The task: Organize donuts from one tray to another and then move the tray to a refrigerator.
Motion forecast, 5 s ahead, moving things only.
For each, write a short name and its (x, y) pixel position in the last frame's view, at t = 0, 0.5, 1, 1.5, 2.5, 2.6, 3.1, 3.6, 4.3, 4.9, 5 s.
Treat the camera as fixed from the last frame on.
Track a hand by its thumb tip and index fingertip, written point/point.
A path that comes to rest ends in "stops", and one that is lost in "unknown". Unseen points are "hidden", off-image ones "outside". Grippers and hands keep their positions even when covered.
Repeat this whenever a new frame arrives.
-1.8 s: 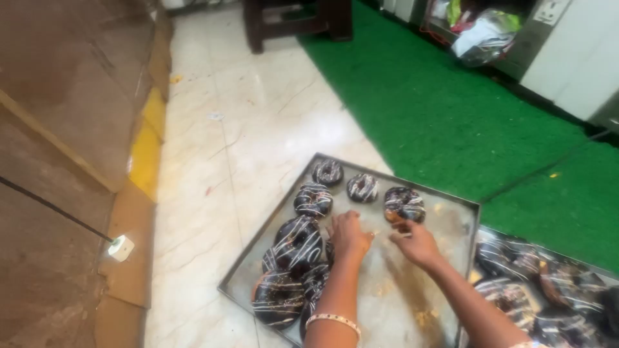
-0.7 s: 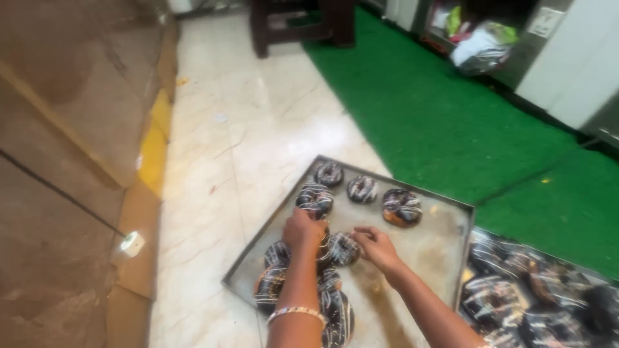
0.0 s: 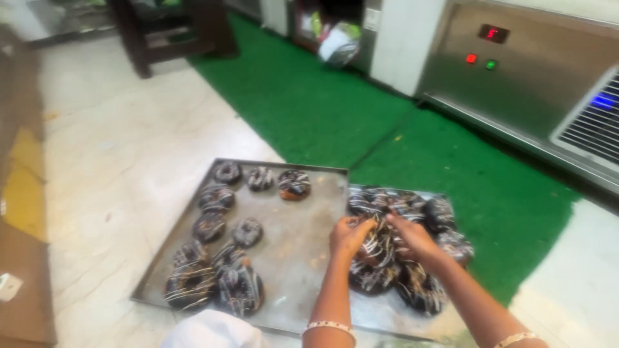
large chocolate donut with white stripes: (378, 241) (452, 276) (453, 280) (475, 281) (465, 297) (464, 297) (458, 296) (462, 297) (474, 291) stops
left hand: (373, 224)/(358, 223) (451, 252)/(427, 245) (454, 260)/(431, 251) (448, 272)/(440, 255) (430, 326)/(421, 264) (430, 325)/(417, 267) (433, 325)/(419, 255) (400, 283)/(378, 240) (277, 233)/(251, 224) (241, 242)/(211, 236) (242, 242)/(212, 236)
right hand: (391, 217)/(391, 218) (471, 256)/(467, 263) (466, 259)/(467, 268) (485, 259)/(483, 269) (467, 275)/(472, 274) (466, 273)/(465, 275) (463, 261)/(470, 266) (473, 257)/(486, 263) (350, 210)/(361, 202) (253, 280)/(264, 275) (249, 284)/(261, 278)

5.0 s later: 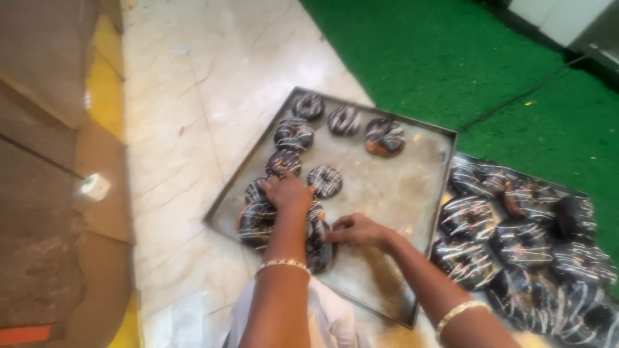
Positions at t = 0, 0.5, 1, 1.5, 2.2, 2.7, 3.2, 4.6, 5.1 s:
large chocolate donut with white stripes: (578, 309) (578, 309) (578, 309) (578, 309) (578, 309) (578, 309) (578, 309) (578, 309) (594, 343)
large chocolate donut with white drizzle: (313, 247) (341, 247) (481, 292) (471, 302) (461, 302) stops
small chocolate donut with white drizzle: (325, 181) (325, 181) (325, 181) (325, 181) (325, 181) (325, 181) (334, 181) outside outside
large chocolate donut with sprinkles: (522, 298) (522, 298) (522, 298) (522, 298) (522, 298) hidden hidden (522, 312) (529, 304)
left hand: (315, 188)/(283, 173) (354, 190)/(320, 172) (421, 232)/(404, 208) (438, 251)/(425, 226) (334, 194)/(319, 167) (332, 194)/(304, 159) (343, 198)/(322, 165) outside/(561, 284) outside
right hand: (322, 238)/(331, 232) (342, 246)/(349, 237) (486, 289)/(486, 279) (475, 301)/(472, 278) (512, 213)/(507, 213) (387, 181)/(388, 176) (358, 180)/(361, 173) outside/(613, 291) outside

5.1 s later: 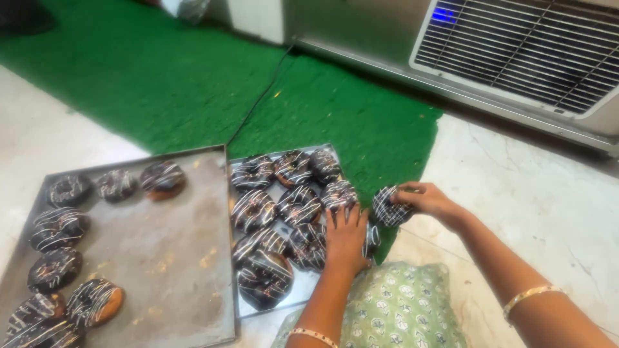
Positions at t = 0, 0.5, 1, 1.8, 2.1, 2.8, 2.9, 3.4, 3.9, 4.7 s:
large chocolate donut with white stripes: (366, 237) (349, 212) (350, 212) (350, 217) stops
small chocolate donut with white drizzle: (392, 206) (394, 205) (402, 200) (384, 206) (385, 202) (385, 205) (384, 205) (375, 202) (368, 213) (349, 252)
large chocolate donut with sprinkles: (309, 246) (309, 246) (309, 246) (314, 243) (312, 241) (313, 243) (312, 244) (311, 251) (312, 248) (312, 228)
left hand: (370, 265)/(363, 207) (366, 236)/(336, 188) (367, 237)/(340, 188) (344, 245)/(334, 193) (347, 251)/(332, 195) (358, 243)/(321, 203) (361, 247)/(318, 210) (334, 215)/(312, 214) (327, 280)/(314, 217) (324, 259)/(302, 202)
right hand: (396, 195)/(393, 194) (396, 199)/(395, 194) (407, 191)/(402, 189) (390, 197)/(385, 197) (391, 192)/(385, 197) (393, 197)/(381, 201) (393, 196)/(381, 199) (382, 193)/(378, 195) (376, 203)/(376, 199) (349, 257)/(338, 237)

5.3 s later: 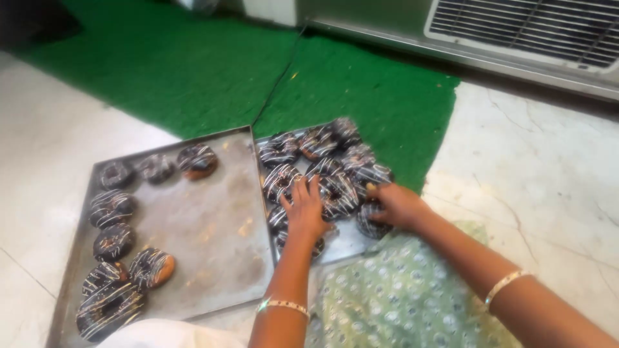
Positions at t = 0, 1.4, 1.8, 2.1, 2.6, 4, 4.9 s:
small chocolate donut with white drizzle: (374, 219) hidden hidden hidden (389, 222) stops
chocolate donut with bare golden side: (152, 268) (152, 268) (152, 268) (157, 261) (250, 183) (352, 232) hidden
left hand: (334, 230)/(312, 176) (178, 232)/(176, 228) (179, 279)/(163, 233) (181, 278)/(156, 235) (274, 198)/(228, 159) (320, 244)/(304, 191) (165, 232)/(118, 216)
right hand: (370, 220)/(365, 201) (248, 198)/(245, 192) (196, 238)/(187, 223) (201, 241)/(195, 225) (261, 177)/(264, 166) (359, 211)/(364, 211) (206, 193)/(205, 188)

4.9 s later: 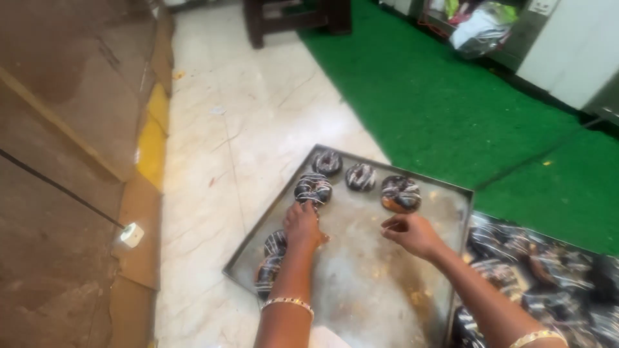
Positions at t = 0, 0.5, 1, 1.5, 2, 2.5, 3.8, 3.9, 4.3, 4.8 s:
small dark chocolate donut: (304, 217) (301, 218) (334, 208) (500, 244) (508, 262) (513, 259) (536, 278) stops
left hand: (329, 239)/(305, 200) (317, 238)/(297, 195) (352, 226)/(322, 183) (510, 277)/(474, 202) (502, 247)/(483, 238) (495, 243)/(484, 234) (452, 268)/(444, 254) (450, 271)/(444, 261) (435, 263)/(431, 256) (445, 271)/(432, 265)
right hand: (385, 232)/(384, 225) (346, 222)/(348, 214) (364, 212)/(365, 207) (505, 231)/(501, 230) (516, 262)/(520, 252) (525, 253)/(526, 243) outside outside outside outside

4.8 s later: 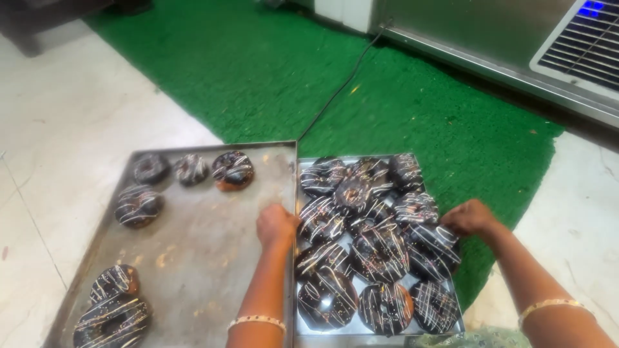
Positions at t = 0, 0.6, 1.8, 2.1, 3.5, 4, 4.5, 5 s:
large chocolate ring donut with thin stripes: (111, 326) (111, 326) (111, 326) (100, 338) (304, 218) (378, 207) (391, 204) (393, 205)
left hand: (299, 220)/(288, 219) (289, 221)/(280, 222) (174, 283)/(137, 255) (122, 278)/(101, 283) (301, 186)/(290, 205) (355, 191)/(342, 206) (379, 206)/(365, 202) (389, 205)/(365, 193)
right hand: (442, 220)/(443, 221) (452, 221)/(449, 219) (260, 217)/(252, 195) (184, 272)/(188, 240) (315, 201)/(318, 209) (389, 191)/(392, 193) (408, 193)/(413, 194) (403, 195)/(414, 195)

